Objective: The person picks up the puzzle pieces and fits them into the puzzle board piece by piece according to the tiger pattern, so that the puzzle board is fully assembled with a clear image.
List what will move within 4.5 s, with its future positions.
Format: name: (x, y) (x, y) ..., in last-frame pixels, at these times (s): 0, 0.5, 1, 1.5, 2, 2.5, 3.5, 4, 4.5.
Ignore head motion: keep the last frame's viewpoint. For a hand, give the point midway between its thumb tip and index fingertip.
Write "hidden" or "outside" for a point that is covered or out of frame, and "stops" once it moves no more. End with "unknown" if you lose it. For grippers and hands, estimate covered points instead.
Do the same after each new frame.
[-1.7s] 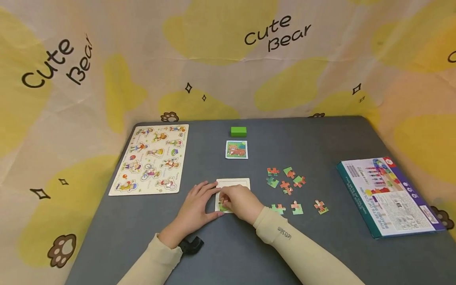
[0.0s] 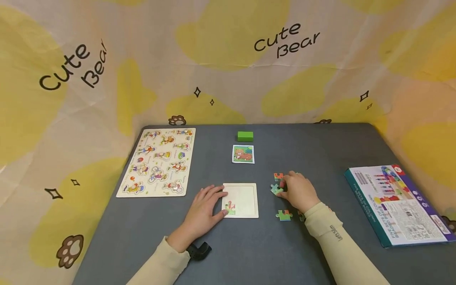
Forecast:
dark green corner puzzle piece: (276, 189) (254, 195) (247, 193) (248, 189) stops
green and orange corner puzzle piece: (296, 177) (296, 177) (296, 177) (296, 177) (296, 176) (278, 174) (250, 207) stops
tiger face edge puzzle piece: (329, 213) (329, 213) (329, 213) (329, 213) (329, 213) (329, 213) (329, 213) (329, 213) (298, 203)
right hand: (277, 195) (249, 191) (243, 205) (244, 197) (289, 175) (274, 177) (245, 209) (254, 214) unknown

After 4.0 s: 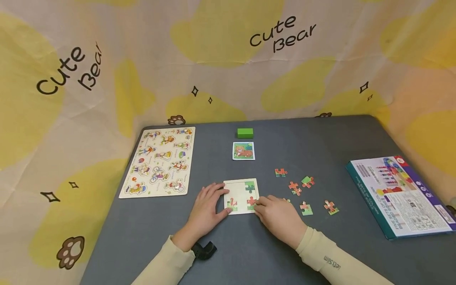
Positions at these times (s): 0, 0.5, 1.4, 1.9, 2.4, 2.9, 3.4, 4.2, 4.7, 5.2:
tiger face edge puzzle piece: (331, 207) (299, 198) (243, 182) (239, 182) (232, 191) (231, 195) stops

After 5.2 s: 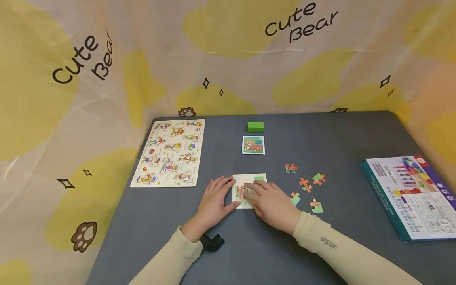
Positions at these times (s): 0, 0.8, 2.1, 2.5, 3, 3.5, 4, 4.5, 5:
mostly green edge puzzle piece: (294, 199) (283, 190) (250, 180) stops
mostly orange edge puzzle piece: (291, 168) (291, 168) (291, 168) (291, 168) (290, 169) (289, 170) (262, 184) (259, 190) (258, 191)
right hand: (249, 200) (282, 192) (249, 181) (254, 190) (274, 170) (283, 172) (258, 183) (256, 191) (256, 193)

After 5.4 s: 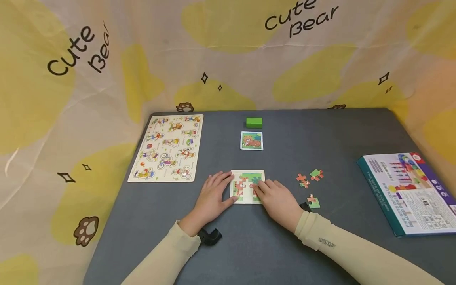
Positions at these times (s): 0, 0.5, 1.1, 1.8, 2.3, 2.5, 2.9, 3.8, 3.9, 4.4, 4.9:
light green corner puzzle piece: (313, 202) (313, 202) (313, 202) (279, 178) (251, 169) (247, 172) (242, 173) (240, 177) stops
orange cross-shaped puzzle piece: (304, 180) (304, 180) (304, 180) (304, 180) (304, 180) (304, 180) (304, 180) (304, 180) (303, 181) (301, 185) (277, 177)
right hand: (255, 191) (255, 192) (300, 188) (277, 181) (247, 173) (243, 173) (236, 173) (247, 175) (263, 173) (297, 184) (275, 180)

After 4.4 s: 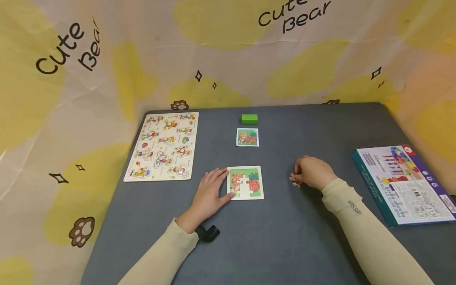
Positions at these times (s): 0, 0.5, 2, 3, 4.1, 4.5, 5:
orange cross-shaped puzzle piece: (296, 180) (273, 173) (244, 179) stops
half green, half orange puzzle piece: (311, 169) (311, 169) (311, 169) (311, 169) (311, 168) (297, 172) (249, 181)
right hand: (292, 180) (271, 176) (240, 179) (242, 188) (308, 171) (293, 177) (249, 186)

